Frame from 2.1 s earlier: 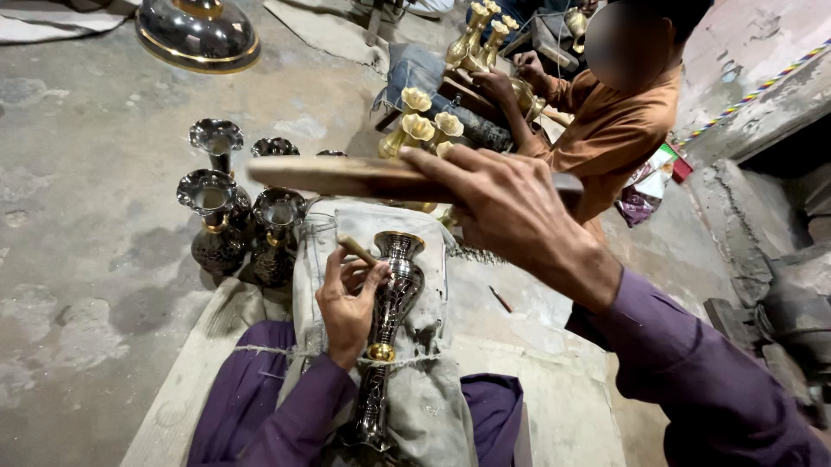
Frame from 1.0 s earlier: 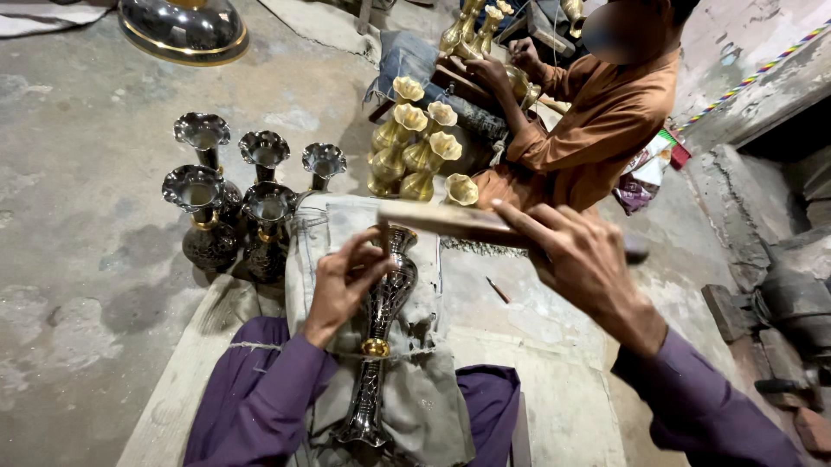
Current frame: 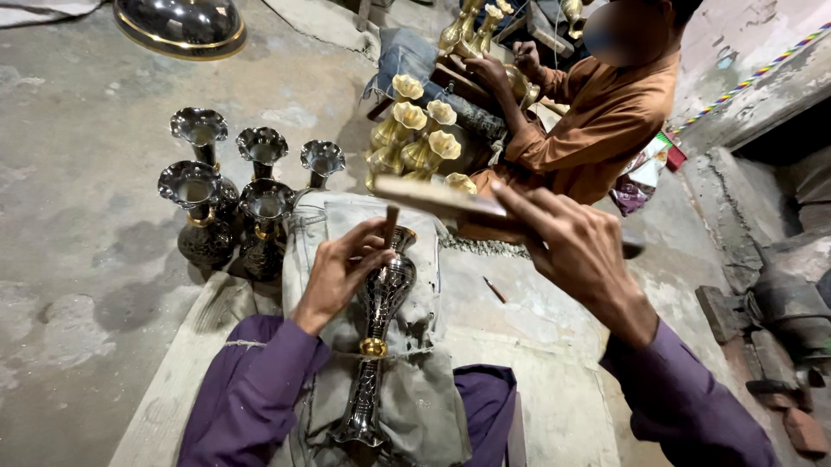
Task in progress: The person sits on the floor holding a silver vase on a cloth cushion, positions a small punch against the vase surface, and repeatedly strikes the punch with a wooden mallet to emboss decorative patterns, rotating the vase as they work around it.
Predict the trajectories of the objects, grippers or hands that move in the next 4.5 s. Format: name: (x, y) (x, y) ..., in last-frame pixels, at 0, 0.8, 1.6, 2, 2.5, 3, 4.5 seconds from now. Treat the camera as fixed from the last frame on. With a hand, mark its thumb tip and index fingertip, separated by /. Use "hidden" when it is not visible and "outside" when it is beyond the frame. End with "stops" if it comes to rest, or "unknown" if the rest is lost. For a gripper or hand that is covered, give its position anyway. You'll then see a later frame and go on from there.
small punch: (390, 228) (366, 234) (354, 231) (348, 236) (355, 235) (380, 232) (374, 237)
flat wooden mallet stick: (506, 218) (478, 182) (515, 228) (445, 167) (444, 177) (496, 201) (500, 248)
left hand: (390, 245)/(397, 212) (383, 249)/(367, 217) (373, 249)/(356, 216) (370, 250)/(344, 215) (374, 250)/(356, 218) (390, 255)/(388, 216) (377, 260)/(378, 222)
right hand: (522, 224)/(495, 179) (492, 216)/(476, 143) (534, 250)/(497, 198) (487, 193)/(462, 135) (468, 207)/(433, 148) (526, 245)/(515, 183) (524, 274)/(506, 221)

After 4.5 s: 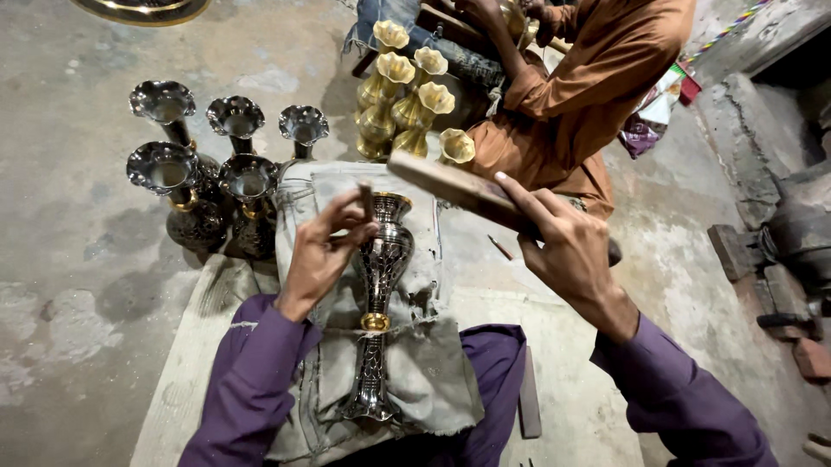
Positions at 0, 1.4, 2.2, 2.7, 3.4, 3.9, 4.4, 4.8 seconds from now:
dark silver engraved vase with gold band: (378, 302) (378, 302) (378, 302) (395, 284) (489, 177) (427, 231) (412, 244) (410, 243)
small punch: (367, 206) (270, 291) (337, 335) (316, 313) (328, 322) (322, 324) stops
flat wooden mallet stick: (501, 208) (415, 417) hidden hidden hidden hidden hidden hidden
left hand: (374, 230)/(371, 190) (283, 289)/(284, 282) (347, 342)/(346, 317) (329, 318)/(334, 293) (331, 324)/(342, 299) (335, 327)/(331, 295) (332, 334)/(340, 308) (329, 337)/(337, 312)
right hand: (527, 232)/(505, 178) (444, 428)/(459, 396) (375, 277)/(335, 271) (369, 255)/(343, 257) (443, 149)/(471, 113) (414, 196)/(414, 166) (410, 221)/(407, 169) (415, 226)/(416, 174)

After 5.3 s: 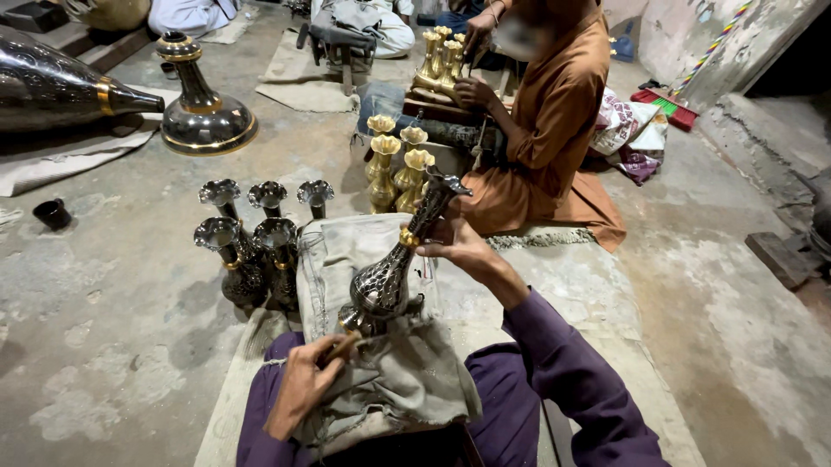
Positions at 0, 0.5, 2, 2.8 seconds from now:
dark silver engraved vase with gold band: (397, 257) (388, 267) (370, 286) (370, 286)
small punch: (340, 348) (342, 332) (270, 345) (379, 283)
left hand: (349, 348)/(358, 328) (364, 325)/(369, 307) (280, 340)/(275, 328) (382, 306)/(377, 267)
right hand: (415, 252)/(417, 207) (389, 220)/(391, 197) (423, 396)/(418, 366) (481, 452)/(486, 439)

